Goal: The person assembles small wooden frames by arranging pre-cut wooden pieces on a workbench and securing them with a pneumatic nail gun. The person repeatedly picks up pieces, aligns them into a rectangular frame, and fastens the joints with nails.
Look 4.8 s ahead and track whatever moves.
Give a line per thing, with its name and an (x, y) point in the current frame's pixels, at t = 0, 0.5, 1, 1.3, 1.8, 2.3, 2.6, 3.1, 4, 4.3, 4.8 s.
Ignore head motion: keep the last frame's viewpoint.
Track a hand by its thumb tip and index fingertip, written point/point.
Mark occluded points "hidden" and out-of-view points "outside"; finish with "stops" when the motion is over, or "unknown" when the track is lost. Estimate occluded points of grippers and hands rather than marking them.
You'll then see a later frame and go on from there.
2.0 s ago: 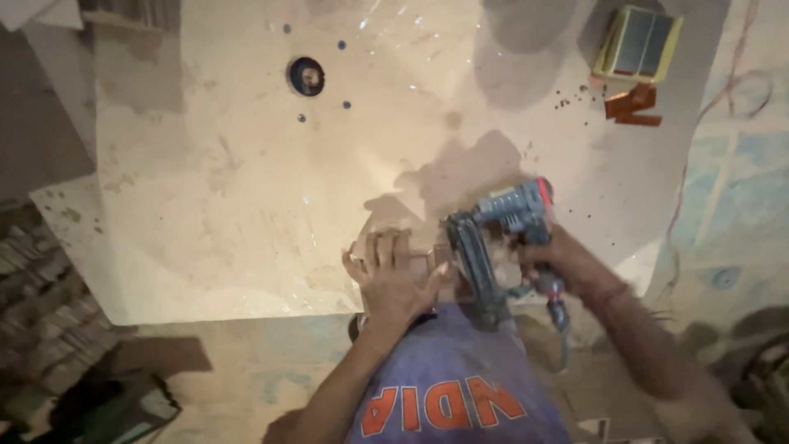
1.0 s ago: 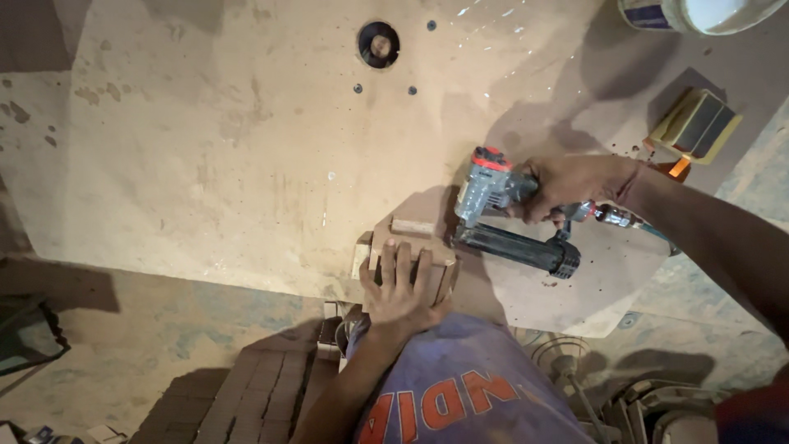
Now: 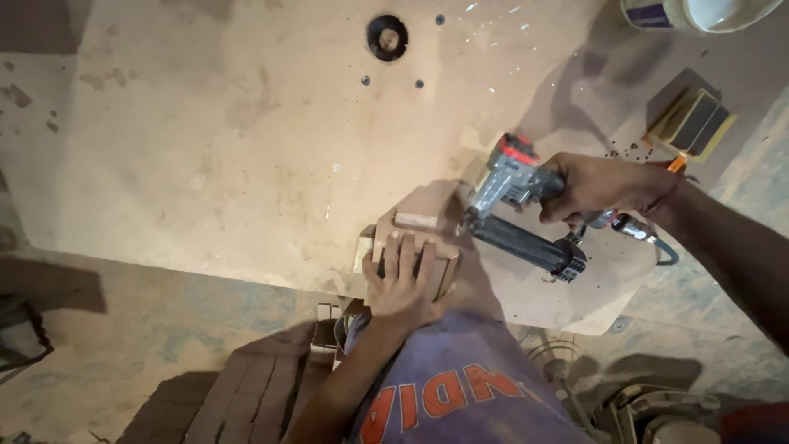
grey and red pneumatic nail gun: (518, 203) (468, 190) (442, 186) (453, 189) (454, 196) (455, 198) (434, 196) (326, 248) (332, 252) (333, 253) (328, 263)
left hand: (453, 287)/(428, 242) (399, 257)/(380, 235) (398, 266)/(384, 237) (402, 260)/(385, 238) (395, 258)/(380, 236) (395, 257)/(380, 238) (386, 256)/(379, 232) (281, 237)/(307, 212) (300, 232)/(327, 220) (301, 230)/(326, 225) (302, 237)/(321, 234)
right hand: (538, 224)/(527, 214) (490, 207)/(493, 206) (464, 196)/(455, 193) (473, 204)/(468, 201) (473, 217)/(466, 211) (482, 215)/(478, 208) (460, 226)/(438, 206) (272, 285)/(328, 242) (286, 275)/(343, 247) (287, 280)/(343, 256) (276, 294)/(334, 268)

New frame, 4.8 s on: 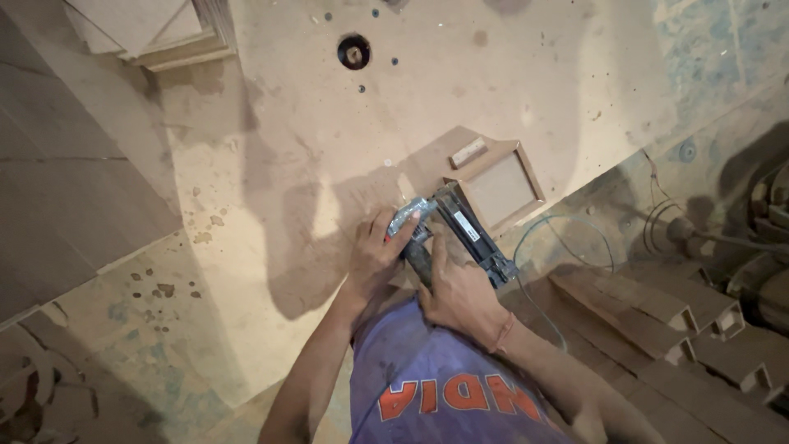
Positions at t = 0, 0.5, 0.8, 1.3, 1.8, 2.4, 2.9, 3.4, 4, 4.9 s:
grey and red pneumatic nail gun: (436, 232) (437, 232) (438, 237) (568, 195) (569, 187) (559, 189) (549, 191) (561, 195) (595, 185) (541, 214)
left hand: (401, 240)/(415, 214) (400, 240)/(415, 214) (399, 246)/(404, 221) (492, 239)/(491, 192) (507, 199)/(515, 174) (493, 212)/(496, 180) (493, 214)/(499, 176) (498, 217)/(501, 175) (499, 215)/(504, 169) (528, 215)/(494, 211)
right hand: (421, 285)/(445, 227) (421, 285)/(445, 228) (428, 294)/(452, 229) (576, 234)/(594, 196) (586, 198)/(563, 193) (573, 202)/(559, 195) (569, 206)/(554, 199) (580, 213)/(562, 203) (625, 197)/(589, 191) (566, 249)/(545, 215)

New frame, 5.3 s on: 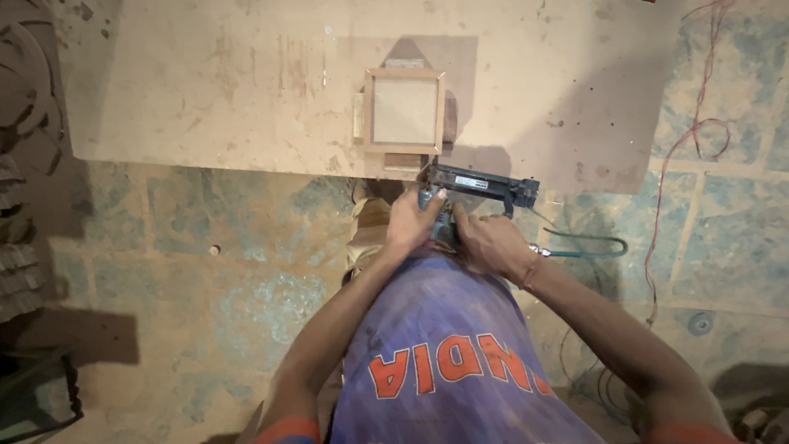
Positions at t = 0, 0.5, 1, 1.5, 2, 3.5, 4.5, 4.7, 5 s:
grey and red pneumatic nail gun: (459, 200) (462, 203) (463, 202) (461, 208) (419, 242) (350, 206) (348, 211) stops
left hand: (443, 192)/(428, 186) (444, 195)/(426, 184) (445, 196)/(429, 185) (371, 160)/(379, 130) (351, 149)/(398, 173) (362, 141)/(394, 161) (365, 138)/(398, 164) stops
right hand: (457, 248)/(462, 201) (464, 259)/(465, 204) (464, 256)/(468, 210) (475, 237)/(498, 193) (406, 255)/(425, 257) (334, 214)/(343, 211) (326, 218)/(336, 218) (329, 219)/(336, 221) (335, 224)/(341, 226)

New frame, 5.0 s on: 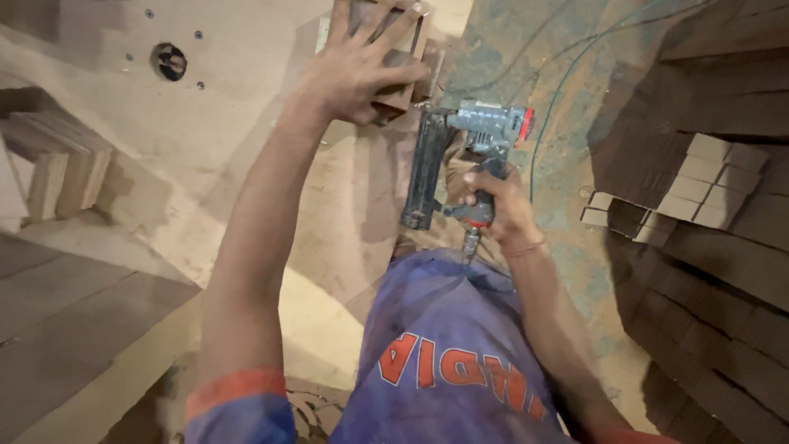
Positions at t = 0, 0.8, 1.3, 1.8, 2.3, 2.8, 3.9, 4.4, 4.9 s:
grey and red pneumatic nail gun: (462, 152) (441, 159) (441, 161) (443, 163) (442, 165) (454, 177) outside outside outside
square wooden box: (381, 53) (381, 53) (381, 53) (381, 53) (381, 53) (381, 53) (383, 70) outside outside
left hand: (380, 114)/(421, 74) (417, 153)/(400, 148) (417, 153)/(404, 147) (417, 157)/(401, 146) (417, 160)/(399, 144) (408, 156)/(398, 140) (418, 100)/(372, 66) (145, 328)/outside outside
right hand: (469, 175)/(473, 169) (427, 211)/(432, 149) (428, 218)/(436, 154) (427, 219)/(438, 173) (424, 219)/(437, 164) (467, 214)/(476, 156) outside (91, 251)/(6, 258) outside

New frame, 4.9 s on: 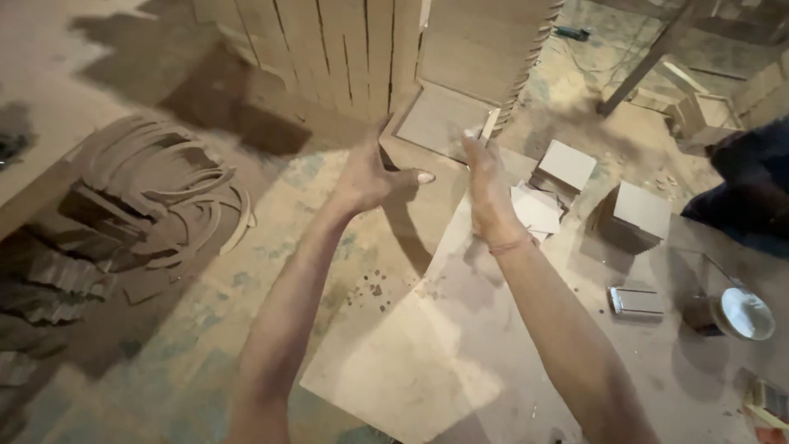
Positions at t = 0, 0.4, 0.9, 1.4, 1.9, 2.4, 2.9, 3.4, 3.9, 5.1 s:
square wooden box: (444, 126) (423, 109) (423, 109) (423, 109) (423, 109) (423, 109) (423, 109) (423, 109) hidden hidden
thin square wooden panel: (567, 164) (567, 164) (567, 164) (555, 156) (490, 205) (394, 345) (420, 369) (405, 374) (374, 379) (417, 420)
thin square wooden panel: (536, 207) (536, 207) (536, 207) (536, 207) (536, 207) (536, 207) (536, 207) (536, 207) (536, 207) (518, 204)
grooved wooden side piece: hidden hidden (650, 209) (650, 209) (650, 209) (651, 207) (649, 204) (655, 199) (473, 368) (470, 381)
grooved wooden side piece: hidden hidden hidden hidden hidden hidden hidden hidden (467, 377) (467, 412)
left hand: (431, 179)/(406, 111) (412, 175)/(391, 118) (340, 288)/(335, 276) (417, 374)/(419, 364) (427, 312)/(438, 294) (420, 326)/(449, 333) (443, 348)/(462, 355) (427, 353)/(443, 360) (384, 357)/(392, 363) (439, 368)/(439, 380)
right hand: (472, 144)/(466, 135) (464, 144)/(457, 130) (537, 168)/(567, 171) (527, 156)/(585, 148) (488, 233)/(508, 204) (618, 195)/(654, 191) (624, 198)/(675, 197) (650, 189)/(680, 191) (467, 399)/(468, 364) (500, 230)/(520, 193)

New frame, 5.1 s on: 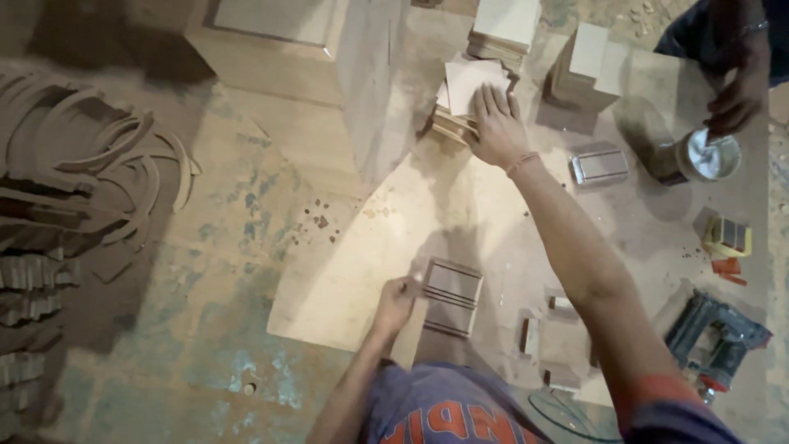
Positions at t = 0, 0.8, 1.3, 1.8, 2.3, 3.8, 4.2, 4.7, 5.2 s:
thin square wooden panel: (408, 333) (418, 360) (430, 343) (432, 342) (429, 341) (459, 301) stops
thin square wooden panel: (475, 86) (481, 83) (453, 269) (447, 278) (445, 273) (464, 274) stops
grooved wooden piece with glued ends: (599, 165) (599, 165) (599, 165) (599, 165) (599, 165) (599, 165) (597, 188) (506, 303) (554, 326)
grooved wooden piece with glued ends: hidden hidden hidden hidden hidden hidden (594, 194) (484, 321) (393, 318)
left hand: (420, 282)/(422, 293) (421, 296)/(423, 279) (438, 286)/(433, 260) (438, 286)/(431, 260) (432, 280)/(427, 260) (426, 306)/(422, 280) (388, 292)/(377, 276) (471, 327)/(479, 319) (372, 316)/(394, 284)
right hand: (456, 126)/(473, 74) (492, 97)/(498, 89) (466, 274)/(463, 254) (469, 289)/(462, 274) (460, 295)/(461, 263) (576, 198)/(568, 162) (587, 200)/(584, 163) (502, 339)/(503, 301) (573, 321)/(553, 299)

